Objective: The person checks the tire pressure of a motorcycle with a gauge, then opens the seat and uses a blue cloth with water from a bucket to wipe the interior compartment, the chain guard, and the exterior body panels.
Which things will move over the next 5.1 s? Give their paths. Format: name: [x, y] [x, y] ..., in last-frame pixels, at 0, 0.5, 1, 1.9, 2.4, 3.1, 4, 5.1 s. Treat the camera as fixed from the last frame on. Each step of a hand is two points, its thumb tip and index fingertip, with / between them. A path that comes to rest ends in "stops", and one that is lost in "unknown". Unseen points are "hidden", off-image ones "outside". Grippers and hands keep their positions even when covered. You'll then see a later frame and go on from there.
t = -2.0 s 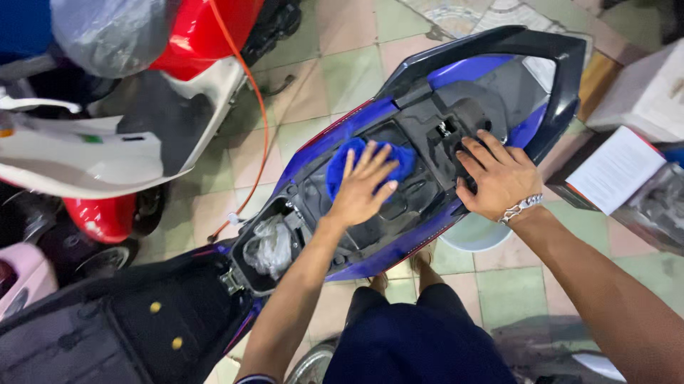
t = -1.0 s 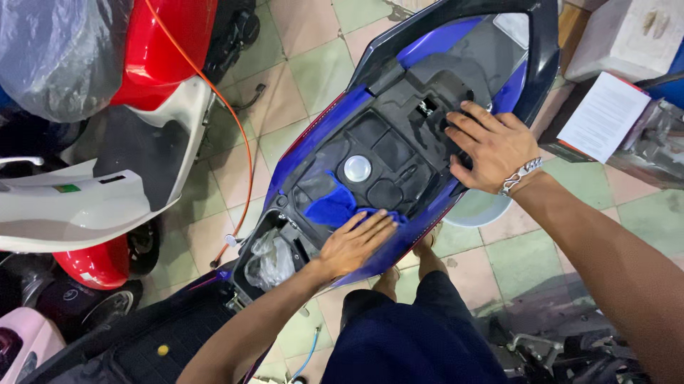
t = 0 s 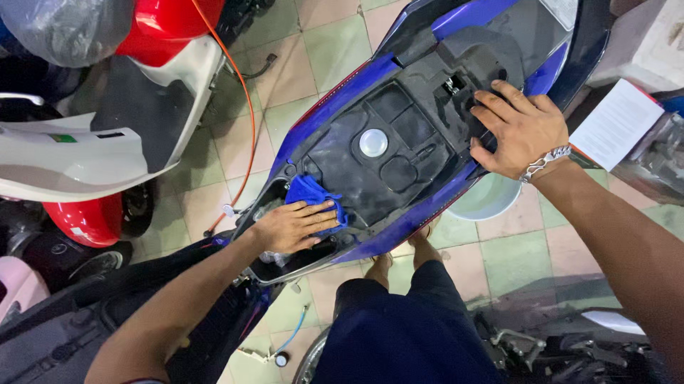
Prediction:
blue cleaning cloth: [314, 202] [322, 212] [343, 218] [320, 156] [286, 206] [315, 164] [361, 162] [375, 157]
left hand: [318, 243]/[339, 221] [341, 261]/[366, 242] [348, 260]/[370, 236] [337, 132]/[331, 118] [292, 167]/[298, 157] [343, 150]/[340, 139] [407, 159]/[404, 143] [400, 167]/[401, 148]

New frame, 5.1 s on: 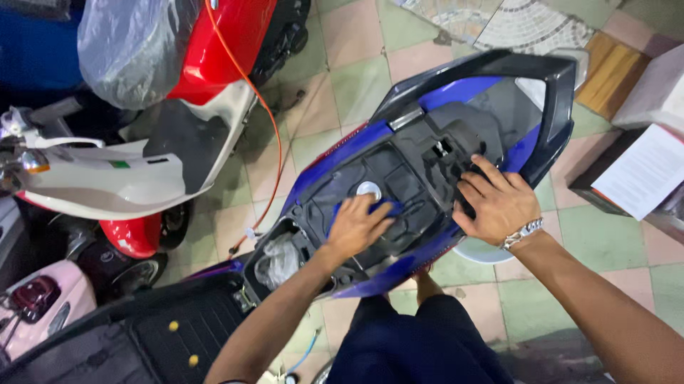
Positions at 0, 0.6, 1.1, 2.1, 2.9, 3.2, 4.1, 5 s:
blue cleaning cloth: [363, 212] [344, 201] [331, 197] [383, 211] [446, 190] [462, 180] [414, 147] [374, 157]
left hand: [386, 222]/[387, 206] [357, 186]/[355, 173] [361, 180]/[361, 177] [436, 220]/[436, 210] [384, 155]/[361, 140] [470, 179]/[437, 149] [358, 156]/[355, 140] [406, 190]/[395, 160]
right hand: [458, 204]/[463, 185] [457, 200]/[462, 187] [455, 199]/[459, 186] [465, 198]/[458, 176] [496, 151]/[497, 151] [485, 171]/[487, 139] [460, 177]/[463, 148] [493, 141]/[500, 111]

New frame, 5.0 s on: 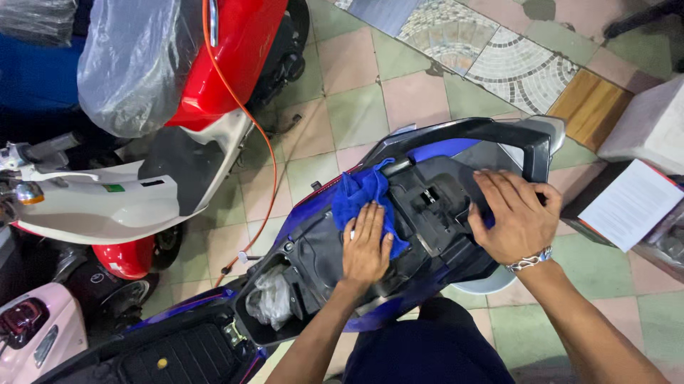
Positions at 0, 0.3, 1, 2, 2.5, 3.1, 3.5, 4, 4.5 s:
blue cleaning cloth: [363, 203] [371, 191] [392, 202] [420, 200] [418, 198] [410, 198] [412, 195] [407, 201] [418, 214]
left hand: [393, 235]/[384, 207] [407, 214]/[402, 185] [447, 222]/[446, 204] [471, 236]/[462, 199] [473, 244]/[456, 202] [475, 216]/[444, 184] [473, 215]/[452, 179] [448, 235]/[456, 215] [468, 251]/[459, 215]
right hand: [474, 203]/[480, 176] [474, 202]/[479, 176] [473, 204]/[476, 182] [524, 201]/[560, 167] [514, 201]/[553, 164] [508, 204]/[557, 164] [506, 204]/[551, 163] [508, 207]/[548, 164] [510, 204]/[544, 164]

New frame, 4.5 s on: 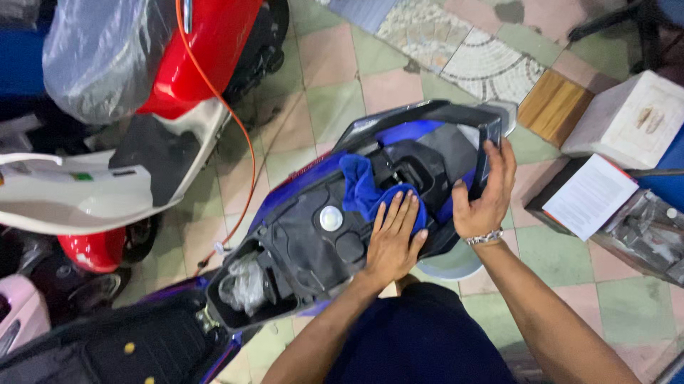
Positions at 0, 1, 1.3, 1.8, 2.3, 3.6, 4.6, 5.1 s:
blue cleaning cloth: [379, 197] [373, 204] [378, 200] [388, 228] [380, 239] [492, 281] [425, 141] [451, 145]
left hand: [424, 231]/[416, 198] [401, 217]/[397, 213] [385, 210]/[379, 207] [406, 258]/[401, 237] [388, 268]/[388, 252] [501, 289]/[502, 270] [501, 204]/[490, 202] [536, 183]/[523, 187]
right hand: [460, 186]/[487, 147] [456, 189]/[482, 153] [458, 189]/[481, 152] [462, 190]/[482, 155] [460, 187]/[478, 152] [514, 276]/[512, 266] [400, 138]/[384, 136] [452, 139]/[409, 133]

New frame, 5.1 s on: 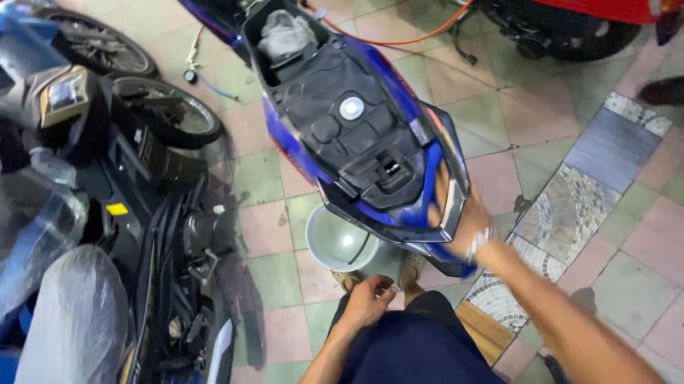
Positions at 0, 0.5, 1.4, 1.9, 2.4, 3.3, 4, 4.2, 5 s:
blue cleaning cloth: [425, 209] [412, 213] [305, 179] [284, 140] [263, 53] [279, 104] [286, 116] [296, 134] [294, 144]
left hand: [393, 290]/[390, 282] [368, 282]/[364, 273] [309, 196]/[316, 183] [288, 129]/[278, 119] [268, 37]/[269, 29] [277, 94]/[277, 90] [288, 113]/[292, 116] [291, 119]/[298, 119] [287, 135]/[292, 131]
right hand: [431, 210]/[438, 169] [363, 232]/[341, 215] [295, 195]/[295, 168] [269, 160]/[275, 134] [252, 117]/[251, 93] [253, 128]/[252, 102] [252, 128]/[252, 100] [251, 126]/[251, 97] [245, 178]/[248, 146]

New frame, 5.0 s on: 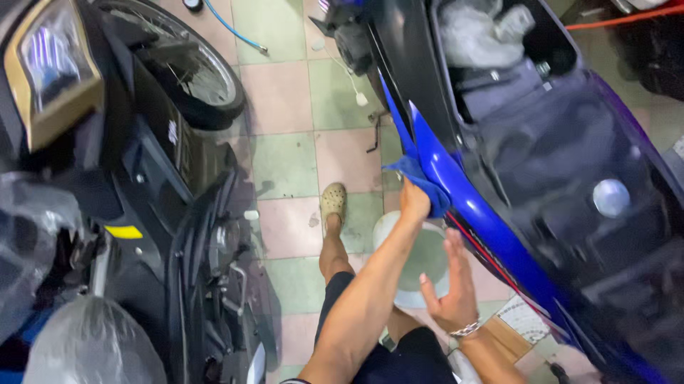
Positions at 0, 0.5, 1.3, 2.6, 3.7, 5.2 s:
blue cleaning cloth: [421, 183] [458, 279] [401, 251] [420, 271] [415, 257] [415, 268]
left hand: [418, 172]/[414, 161] [449, 275]/[445, 260] [407, 259]/[406, 248] [408, 274]/[421, 260] [392, 272]/[397, 264] [396, 265]/[398, 261]
right hand: [423, 277]/[448, 240] [438, 347]/[444, 329] [407, 269]/[414, 258] [427, 285]/[427, 270] [413, 273]/[413, 269] [436, 283]/[438, 278]

